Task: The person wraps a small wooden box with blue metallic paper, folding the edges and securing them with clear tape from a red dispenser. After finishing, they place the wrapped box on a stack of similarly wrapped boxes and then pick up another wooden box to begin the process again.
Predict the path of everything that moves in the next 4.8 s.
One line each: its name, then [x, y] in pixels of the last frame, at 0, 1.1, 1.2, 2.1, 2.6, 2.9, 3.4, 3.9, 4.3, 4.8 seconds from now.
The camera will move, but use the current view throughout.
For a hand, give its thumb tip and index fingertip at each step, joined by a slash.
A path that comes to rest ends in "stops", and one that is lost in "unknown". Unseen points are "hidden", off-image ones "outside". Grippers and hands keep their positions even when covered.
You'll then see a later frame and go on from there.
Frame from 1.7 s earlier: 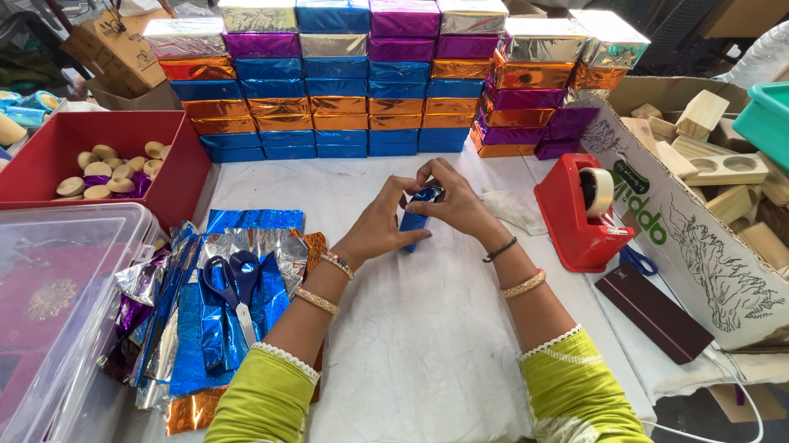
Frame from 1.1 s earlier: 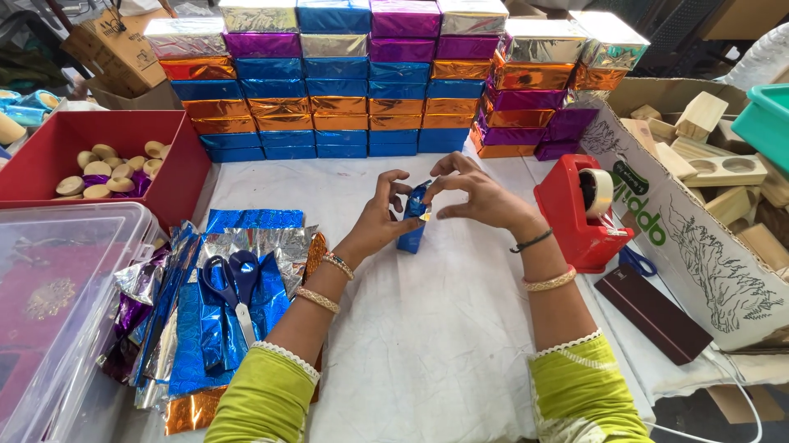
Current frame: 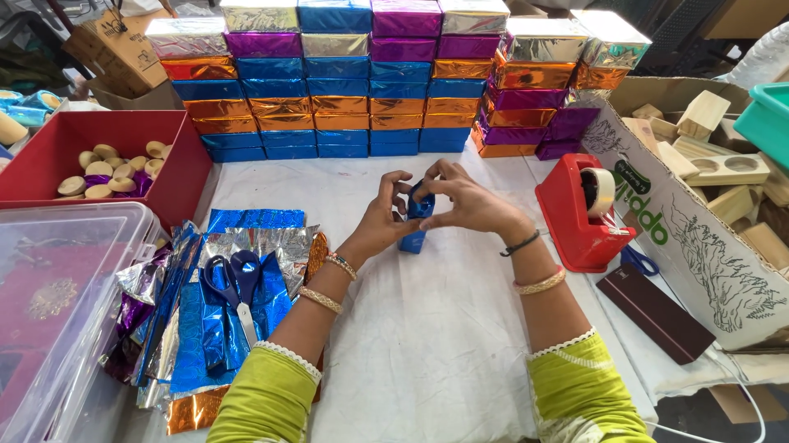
left hand: [427, 227]/[411, 175] [426, 211]/[409, 176] [421, 209]/[405, 177] [415, 206]/[416, 196] [413, 207]/[415, 187] [413, 201]/[414, 193] [413, 208]/[418, 205] [425, 226]/[422, 208] [426, 224]/[419, 199] [424, 220]/[409, 193]
right hand: [424, 231]/[417, 200] [417, 199]/[424, 169] [419, 188]/[424, 168] [423, 217]/[426, 206] [421, 217]/[431, 195] [418, 220]/[429, 185] [420, 216]/[428, 193] [432, 217]/[430, 200] [432, 208]/[431, 197] [442, 205]/[448, 181]

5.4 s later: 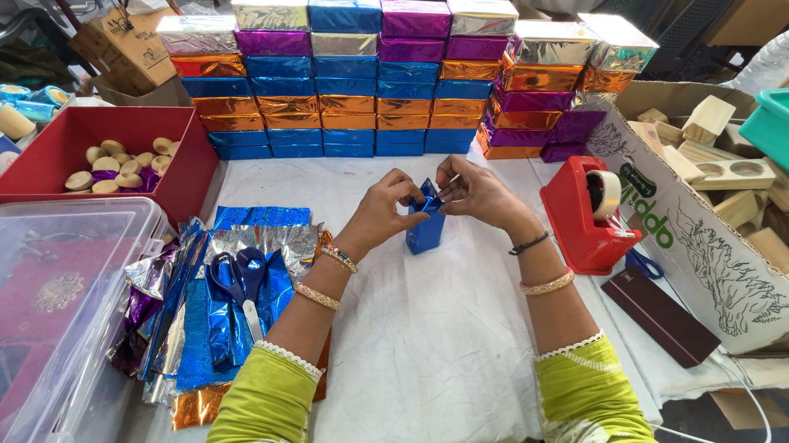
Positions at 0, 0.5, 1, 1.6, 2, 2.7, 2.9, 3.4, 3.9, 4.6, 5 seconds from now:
left hand: [427, 219]/[420, 203] [427, 218]/[423, 205] [425, 206]/[422, 201] [420, 205]/[415, 177] [422, 204]/[424, 197] [421, 203]/[420, 200] [408, 201]/[417, 186] [410, 204]/[422, 189] [425, 223]/[430, 204] [426, 216]/[428, 201] [426, 216]/[428, 201]
right hand: [439, 213]/[441, 182] [442, 209]/[435, 192] [432, 199]/[439, 182] [434, 207]/[424, 182] [434, 204]/[435, 190] [437, 218]/[433, 195] [438, 216]/[435, 193] [438, 214]/[436, 193] [436, 213]/[436, 196] [631, 209]/[638, 209] [630, 223]/[636, 228]

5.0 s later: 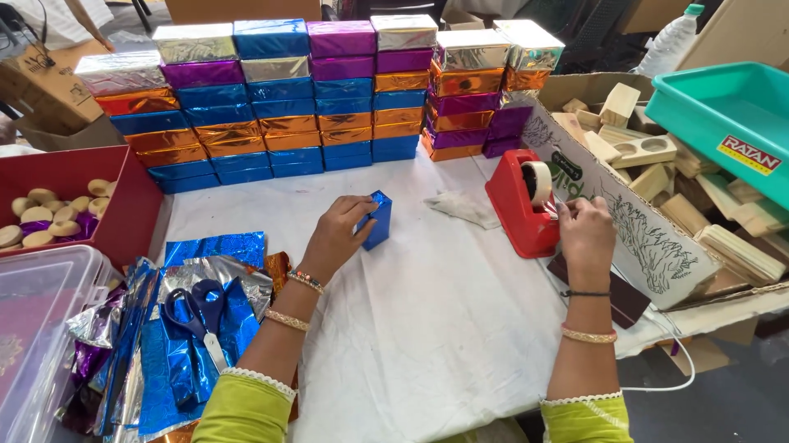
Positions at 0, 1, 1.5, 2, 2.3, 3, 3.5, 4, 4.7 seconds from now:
piece of clear tape: hidden [553, 215] [555, 225] [550, 230] [555, 224] [484, 216] [425, 209] [379, 199] hidden
right hand: [562, 205]/[568, 209] [560, 216]/[580, 208] [554, 233]/[570, 224] [547, 237]/[550, 236] [554, 232]/[559, 236] [542, 241]/[548, 245] [426, 211]/[435, 209] [378, 200]/[387, 199] [377, 204]/[379, 199]

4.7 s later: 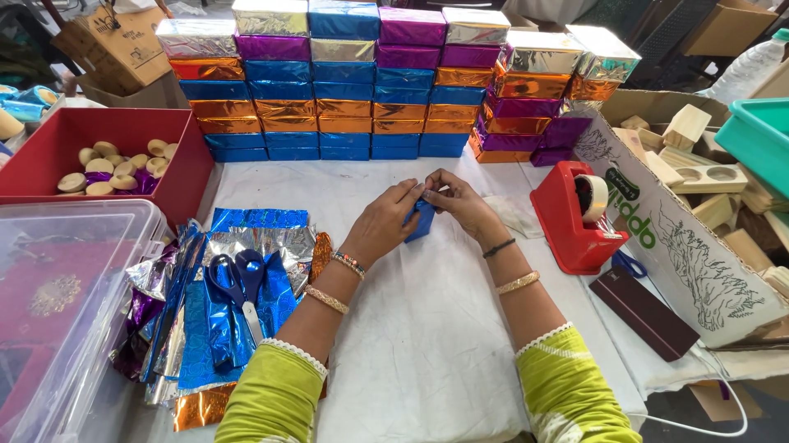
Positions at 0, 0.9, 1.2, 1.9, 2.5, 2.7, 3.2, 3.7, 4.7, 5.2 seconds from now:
small box wrapped in blue foil: [419, 218] [426, 214] [424, 212] [425, 210] [425, 210] [428, 196] [425, 206] [424, 189] [426, 184] [399, 163]
left hand: [417, 215]/[423, 186] [423, 220]/[424, 186] [421, 219]/[420, 185] [427, 220]/[420, 184] [429, 221]/[422, 195] [425, 215]/[420, 190] [429, 232]/[424, 197] [393, 191]/[388, 180] [398, 193]/[389, 179] [367, 175]/[363, 156]
right hand: [424, 195]/[426, 191] [431, 200]/[430, 194] [429, 205]/[430, 198] [443, 192]/[437, 186] [443, 203]/[434, 201] [447, 188]/[442, 182] [435, 196]/[438, 191] [454, 184]/[453, 183] [444, 186]/[451, 183] [461, 183]/[457, 183]

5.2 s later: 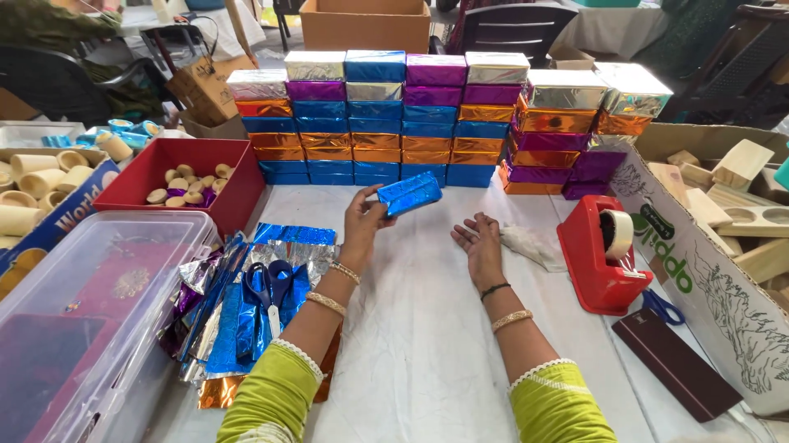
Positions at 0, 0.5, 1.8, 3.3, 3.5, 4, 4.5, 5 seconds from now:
small box wrapped in blue foil: [409, 194] [303, 101] [259, 61] [265, 71] stops
left hand: [385, 205]/[383, 187] [283, 123]/[270, 115] [220, 48]/[223, 54] [563, 278]/[563, 271] [605, 286]/[603, 265] [616, 283]/[616, 260] [621, 265]/[620, 259] [628, 266]/[619, 270]
right hand: [479, 215]/[477, 216] [471, 218]/[469, 220] [470, 219]/[470, 219] [664, 222]/[662, 220] [668, 254]/[670, 252] [638, 254]/[656, 244] [640, 258]/[660, 246] [641, 263]/[657, 245]

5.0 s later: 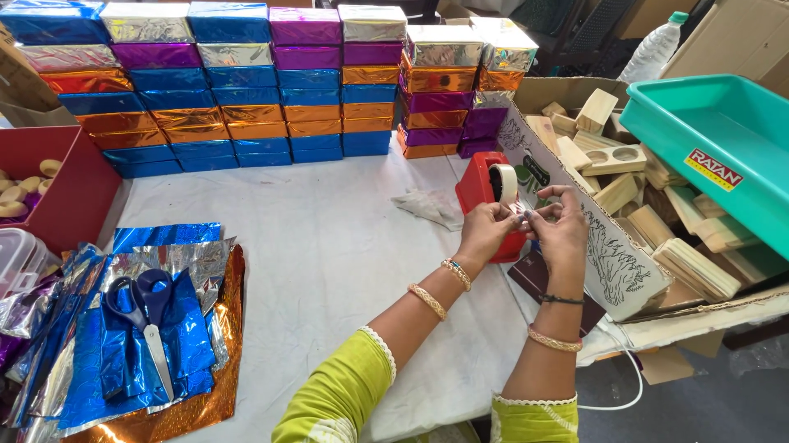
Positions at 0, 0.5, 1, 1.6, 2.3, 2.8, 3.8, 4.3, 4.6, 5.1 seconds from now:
left hand: [521, 217]/[514, 221] [522, 226]/[508, 232] [517, 227]/[516, 236] [518, 229]/[511, 242] [515, 223]/[516, 229] [516, 231]/[511, 237] [417, 217]/[410, 216] [149, 279]/[141, 273] [169, 306]/[163, 300] [405, 220]/[395, 219]
right hand: [530, 212]/[541, 194] [528, 221]/[548, 198] [528, 222]/[549, 199] [528, 227]/[547, 209] [526, 221]/[545, 208] [525, 230]/[537, 223] [505, 207]/[516, 209] [407, 224]/[408, 198] [398, 211]/[397, 198] [393, 179]/[400, 179]

